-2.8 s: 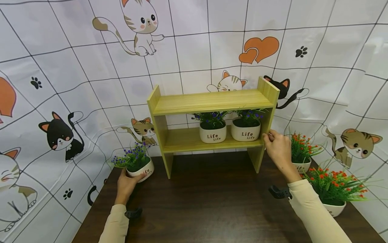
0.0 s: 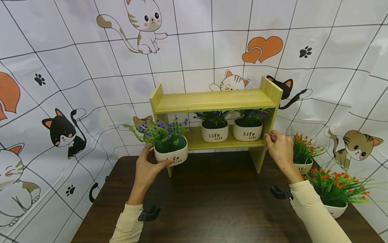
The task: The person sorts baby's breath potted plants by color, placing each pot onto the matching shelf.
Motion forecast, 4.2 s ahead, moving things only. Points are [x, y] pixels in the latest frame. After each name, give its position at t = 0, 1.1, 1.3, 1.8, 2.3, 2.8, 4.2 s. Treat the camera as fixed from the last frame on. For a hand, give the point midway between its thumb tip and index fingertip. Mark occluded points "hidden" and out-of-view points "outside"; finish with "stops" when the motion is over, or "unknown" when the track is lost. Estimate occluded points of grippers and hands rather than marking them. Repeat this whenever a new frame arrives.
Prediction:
white pot with purple flowers: [170, 146] [184, 136] [184, 134] [183, 133] stops
left hand: [164, 150] [177, 139] [176, 138] [175, 136] [173, 133] [172, 134] [160, 134]

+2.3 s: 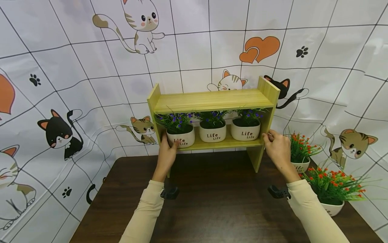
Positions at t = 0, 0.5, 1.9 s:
left hand: [171, 133] [170, 134] [158, 134]

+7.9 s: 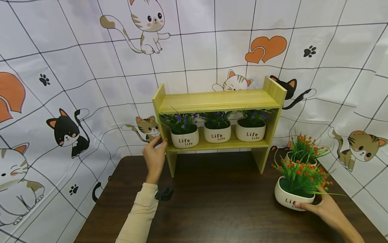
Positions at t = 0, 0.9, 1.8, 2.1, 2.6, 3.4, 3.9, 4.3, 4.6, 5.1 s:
white pot with orange flowers: [297, 187] [295, 166] [279, 137] [272, 128] [258, 116] [229, 93] [214, 83] [208, 80] [203, 81] [200, 84]
right hand: [301, 189] [296, 176] [283, 147] [276, 137] [263, 122] [237, 96] [220, 86] [213, 84] [209, 83] [207, 86]

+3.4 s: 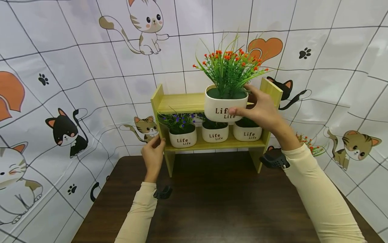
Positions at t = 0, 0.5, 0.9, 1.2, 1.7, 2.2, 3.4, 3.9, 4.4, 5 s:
white pot with orange flowers: [227, 93] [212, 84] [206, 80] [201, 81] [198, 85] stops
right hand: [234, 96] [218, 86] [211, 84] [207, 84] [204, 87] [206, 86] [221, 72] [232, 81] [244, 90] [268, 106]

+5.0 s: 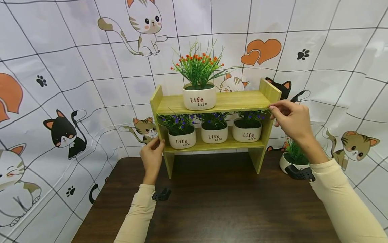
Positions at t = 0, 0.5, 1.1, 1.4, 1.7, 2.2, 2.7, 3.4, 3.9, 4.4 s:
right hand: [267, 107] [282, 119] [296, 135] [301, 144] [304, 155] [306, 164] unknown

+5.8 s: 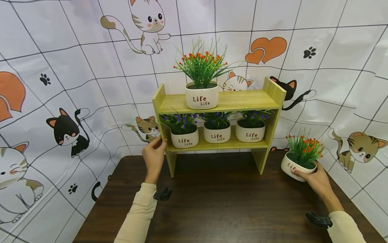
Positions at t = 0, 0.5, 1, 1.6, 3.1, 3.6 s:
white pot with orange flowers: [300, 162] [301, 156] [303, 148] [303, 140] [286, 118] [278, 106]
right hand: [299, 164] [300, 159] [302, 153] [303, 146] [285, 126] [277, 113]

